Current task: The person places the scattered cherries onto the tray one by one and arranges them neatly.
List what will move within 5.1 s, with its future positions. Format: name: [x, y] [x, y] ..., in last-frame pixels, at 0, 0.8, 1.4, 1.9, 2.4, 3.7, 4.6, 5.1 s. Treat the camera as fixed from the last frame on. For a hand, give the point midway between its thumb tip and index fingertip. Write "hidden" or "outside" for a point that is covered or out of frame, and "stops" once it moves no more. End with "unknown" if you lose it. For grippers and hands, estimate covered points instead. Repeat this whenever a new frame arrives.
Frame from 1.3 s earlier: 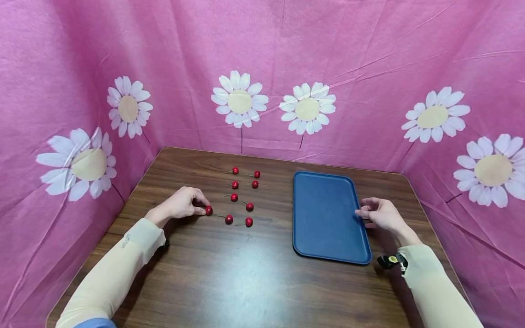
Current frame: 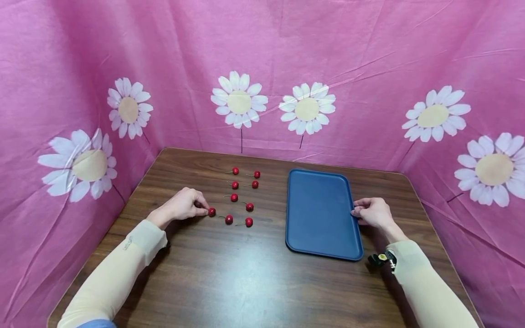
red cherry: [212, 212] [213, 209] [234, 192] [255, 179] [283, 175] [332, 183] [334, 188] [334, 188]
left hand: [212, 214] [216, 214] [238, 196] [260, 184] [290, 179] [340, 186] stops

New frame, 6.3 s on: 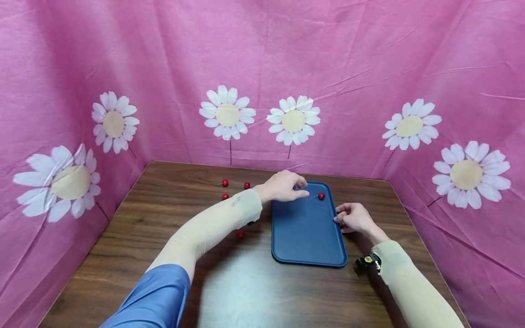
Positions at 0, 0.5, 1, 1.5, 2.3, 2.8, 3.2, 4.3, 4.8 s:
red cherry: [224, 210] [224, 210] [224, 210] [224, 210] [224, 210] [225, 210] [224, 211] [232, 207] [244, 203]
left hand: [314, 191] [292, 189] [263, 191] [238, 198] [224, 211] [226, 212] [225, 212] [233, 211] [245, 205]

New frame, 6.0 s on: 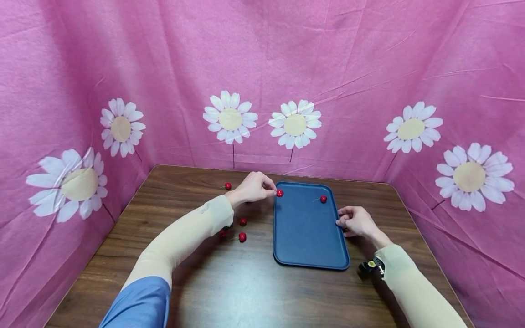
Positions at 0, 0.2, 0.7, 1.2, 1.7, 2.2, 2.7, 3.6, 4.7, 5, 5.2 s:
red cherry: [280, 193] [286, 192] [299, 189] [305, 194] [307, 196] stops
left hand: [282, 194] [288, 193] [301, 190] [308, 194] [311, 197] [310, 200] [311, 200] [310, 195] [291, 204] [283, 205] [278, 204]

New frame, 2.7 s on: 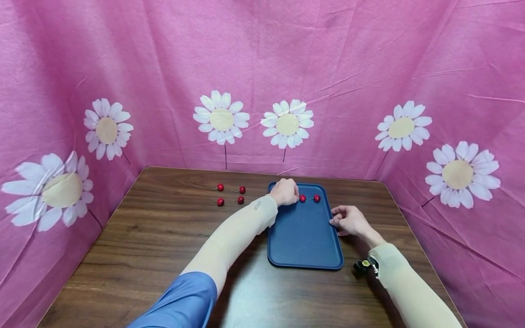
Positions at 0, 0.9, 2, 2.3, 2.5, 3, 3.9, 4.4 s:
left hand: [304, 200] [303, 195] [285, 205] [276, 205] [272, 205] [259, 208] [235, 223] [239, 224]

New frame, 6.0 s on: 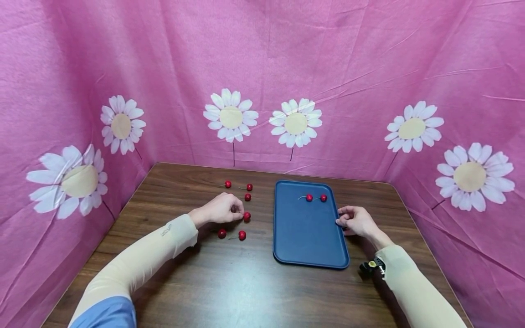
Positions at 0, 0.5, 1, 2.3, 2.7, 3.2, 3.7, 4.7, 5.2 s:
red cherry: [247, 216] [255, 205] [264, 195] [291, 193] stops
left hand: [245, 219] [254, 209] [264, 198] [292, 194] [291, 196] [292, 198] [292, 198] [285, 195] [275, 200]

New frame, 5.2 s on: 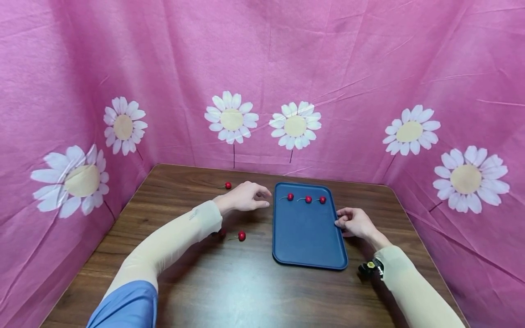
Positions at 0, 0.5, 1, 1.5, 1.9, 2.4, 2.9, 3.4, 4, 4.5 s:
red cherry: [221, 233] [221, 233] [221, 233] [221, 233] [221, 233] [222, 234] [223, 232] [225, 228] [237, 223] [254, 220]
left hand: [275, 201] [256, 208] [236, 211] [224, 228] [222, 235] [223, 236] [222, 234] [224, 231] [236, 226] [253, 222]

